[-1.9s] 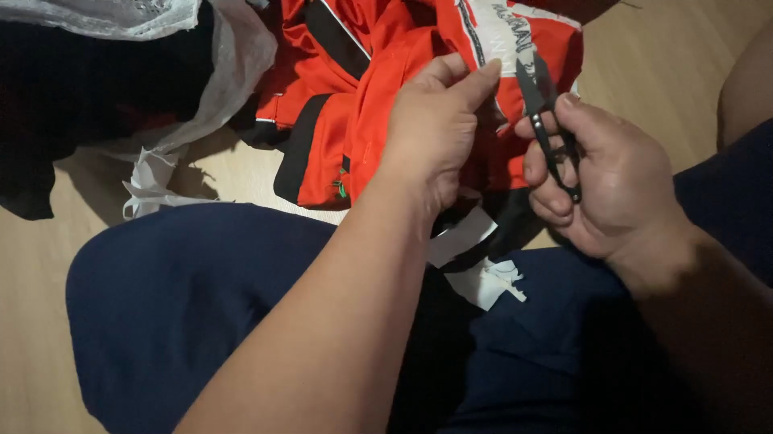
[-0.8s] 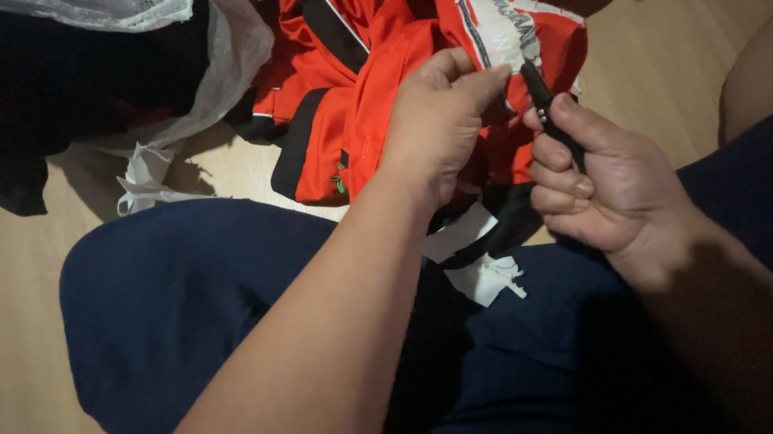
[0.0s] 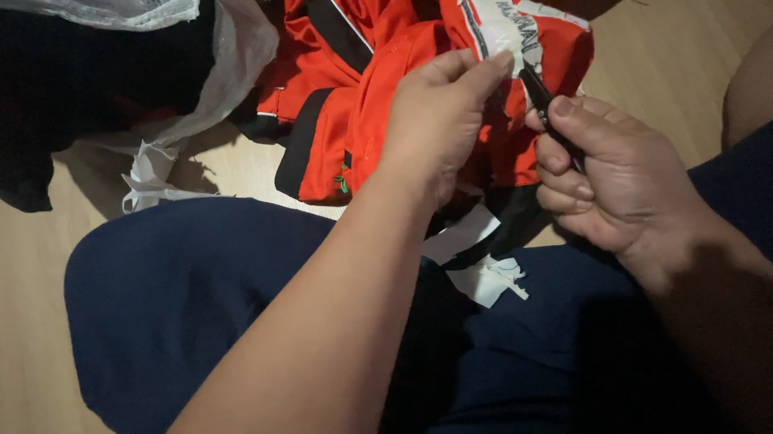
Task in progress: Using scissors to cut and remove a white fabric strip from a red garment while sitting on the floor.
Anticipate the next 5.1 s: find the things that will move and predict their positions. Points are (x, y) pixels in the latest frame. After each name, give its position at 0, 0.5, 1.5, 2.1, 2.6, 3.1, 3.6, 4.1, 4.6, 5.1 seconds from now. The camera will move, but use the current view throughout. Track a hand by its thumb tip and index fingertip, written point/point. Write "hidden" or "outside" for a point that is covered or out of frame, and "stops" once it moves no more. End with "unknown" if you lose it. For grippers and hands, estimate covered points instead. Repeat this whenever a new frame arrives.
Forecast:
black thread snips: (547, 111) (559, 100) (559, 102) (557, 111) (556, 108) (542, 94) (545, 85) (548, 94) (564, 80) (540, 94)
left hand: (508, 58)/(498, 85) (510, 48)/(508, 39) (522, 62)/(504, 69) (507, 53)/(491, 38) (512, 57)/(514, 45) (512, 49)/(502, 41) (520, 50)/(514, 44) (517, 50)/(504, 47) (515, 50)/(514, 39) (515, 59)/(512, 45)
right hand: (549, 103)/(532, 123) (572, 79)/(535, 113) (573, 85)/(536, 114) (570, 90)/(531, 122) (569, 87)/(529, 117) (555, 103)/(549, 125) (547, 105)/(552, 109) (539, 105)/(556, 106) (569, 102)/(568, 112) (547, 114)/(551, 118)

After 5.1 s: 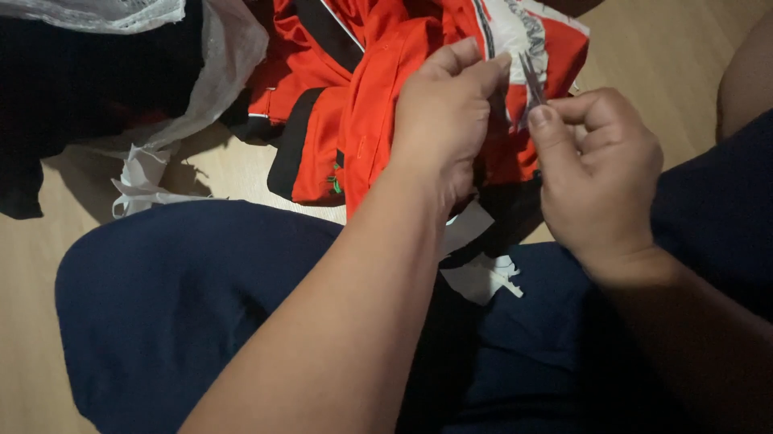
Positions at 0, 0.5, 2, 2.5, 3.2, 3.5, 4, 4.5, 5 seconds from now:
black thread snips: (533, 89) (556, 101) (535, 59) (548, 78) (539, 82) (493, 102) (493, 63) (468, 112) (483, 86)
red and black garment with white strip: (414, 87) (417, 95) (405, 100) (422, 98) (400, 104) (402, 104) (393, 104) (389, 106) (395, 112)
left hand: (507, 54)/(504, 39) (506, 110)/(510, 103) (476, 168)/(477, 100) (410, 48)/(417, 52) (441, 74)/(443, 56) (425, 73)/(440, 91) (444, 109)/(425, 79) (435, 115)/(421, 80) (428, 99)/(422, 61)
right hand: (540, 109)/(544, 113) (526, 108)/(545, 97) (489, 62)/(494, 85) (511, 99)/(503, 117) (513, 79)/(521, 69) (464, 118)/(466, 102) (481, 82)/(475, 102) (466, 127)/(464, 97) (483, 103)/(478, 67)

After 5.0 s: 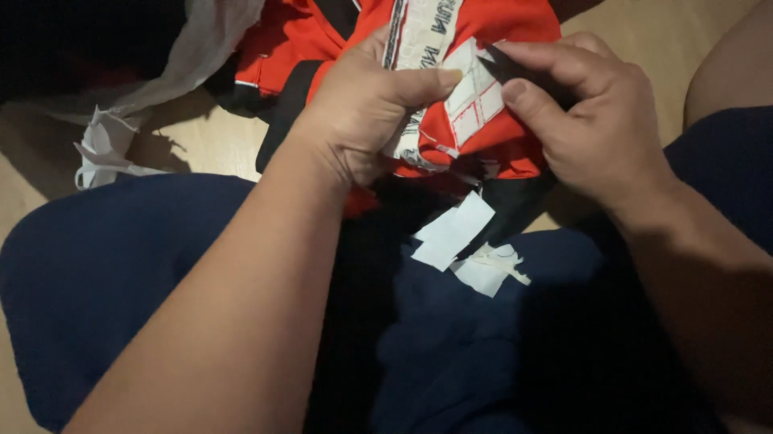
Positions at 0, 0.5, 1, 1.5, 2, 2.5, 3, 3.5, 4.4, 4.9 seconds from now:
black thread snips: (510, 70) (498, 75) (492, 90) (499, 80) (499, 79) (509, 76) (512, 73) (511, 77) (518, 68) (511, 85)
red and black garment with white strip: (417, 90) (420, 101) (416, 116) (418, 117) (420, 117) (421, 115) (420, 117) (421, 117) (421, 111) (410, 46)
left hand: (458, 77)/(446, 38) (430, 79)/(436, 37) (410, 93)/(407, 55) (361, 110)/(410, 105) (426, 102)/(409, 83) (440, 75)/(426, 70) (400, 116)/(439, 91) (437, 68)/(429, 68) (439, 102)/(428, 104) (483, 79)/(490, 54)
right hand: (508, 88)/(506, 49) (506, 84)/(492, 48) (503, 104)/(485, 74) (511, 92)/(497, 70) (516, 91)/(499, 70) (522, 89)/(510, 63) (530, 91)/(516, 57) (524, 89)/(500, 70) (536, 86)/(518, 67) (536, 79)/(506, 98)

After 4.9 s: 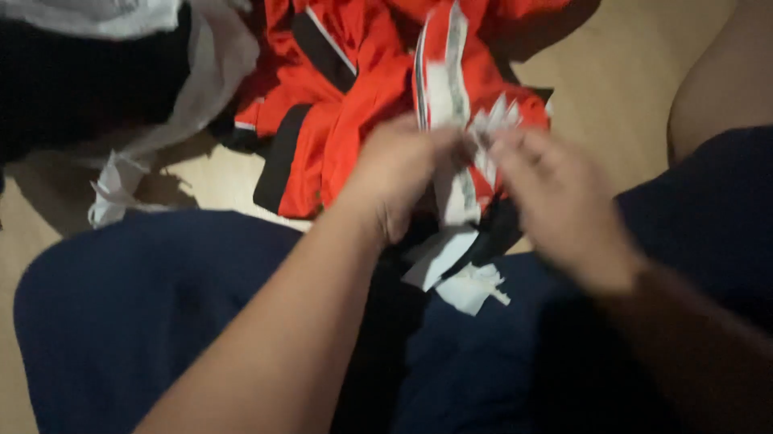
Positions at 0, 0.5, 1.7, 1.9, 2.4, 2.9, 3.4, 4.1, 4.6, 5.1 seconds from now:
black thread snips: (486, 145) (486, 174) (447, 70) (454, 52) (447, 107) (452, 112) (458, 10) (461, 58) (461, 19) (462, 41)
red and black garment with white strip: (399, 115) (408, 129) (403, 72) (407, 65) (405, 91) (396, 94) (364, 75) (358, 90) (358, 81) (363, 74)
left hand: (460, 142)/(466, 119) (478, 170)/(468, 172) (408, 59)/(408, 74) (414, 61)/(413, 81) (389, 109)/(402, 121) (399, 117)/(414, 128) outside/(459, 40) (424, 91)/(419, 101) (442, 79)/(442, 94) (453, 98)/(451, 77)
right hand: (505, 141)/(483, 154) (488, 186)/(480, 166) (441, 91)/(436, 52) (423, 80)/(436, 39) (424, 134)/(419, 78) (424, 141)/(420, 91) (456, 28)/(449, 29) (439, 93)/(437, 60) (434, 62)/(426, 40) (442, 96)/(435, 54)

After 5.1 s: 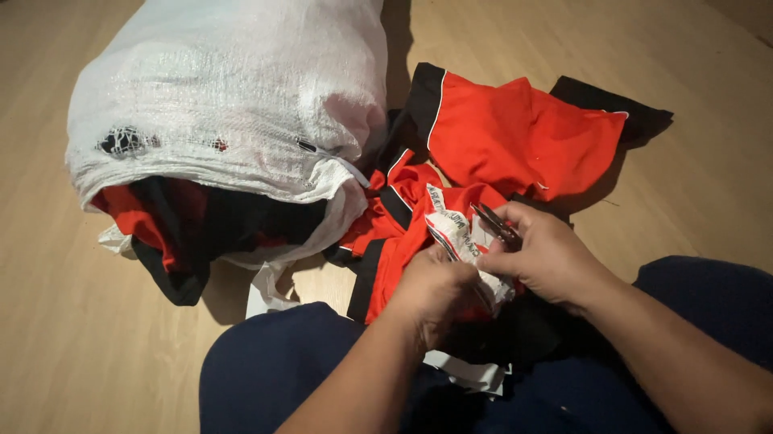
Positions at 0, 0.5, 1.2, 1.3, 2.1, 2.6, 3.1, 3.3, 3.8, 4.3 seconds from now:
black thread snips: (496, 227) (492, 237) (502, 259) (501, 263) (515, 258) (518, 263) (507, 265) (511, 268) (509, 271) (508, 276)
red and black garment with white strip: (432, 241) (436, 240) (448, 238) (448, 238) (447, 245) stops
left hand: (489, 263)/(489, 248) (488, 292)/(493, 287) (463, 244)/(465, 243) (457, 240)/(458, 240) (475, 248)/(475, 236) (478, 249)/(477, 239) (482, 261)/(481, 249) (482, 257)/(478, 244) (492, 253)/(478, 247) (498, 255)/(484, 251)
right hand: (483, 258)/(479, 231) (498, 256)/(477, 253) (505, 269)/(497, 242) (507, 273)/(500, 246) (521, 270)/(507, 255) (519, 274)/(504, 260) (518, 275)/(507, 269) (512, 278)/(501, 264) (520, 284)/(516, 274) (520, 284)/(518, 278)

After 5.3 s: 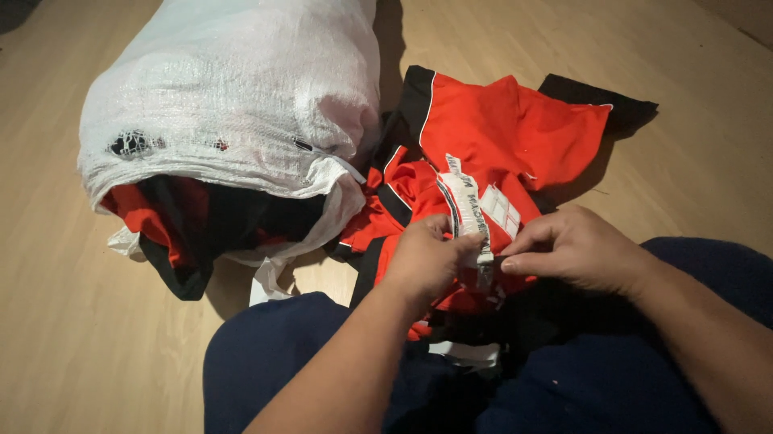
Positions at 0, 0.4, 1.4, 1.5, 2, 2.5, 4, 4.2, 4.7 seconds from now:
black thread snips: (495, 260) (496, 260) (513, 256) (513, 258) (520, 258) (517, 257) (547, 242) stops
left hand: (479, 236)/(481, 235) (484, 234)/(486, 232) (492, 239)/(493, 238) (493, 240)/(493, 239) (501, 240)/(499, 241) (502, 238)/(501, 242) (493, 216)/(497, 229) (495, 220)/(498, 232) (505, 229)/(504, 235)
right hand: (509, 268)/(506, 263) (510, 270)/(508, 262) (517, 256)/(530, 270) (521, 257)/(527, 268) (526, 254)/(528, 275) (524, 250)/(525, 272) (518, 246)/(523, 231) (519, 244)/(522, 239) (518, 253)/(522, 244)

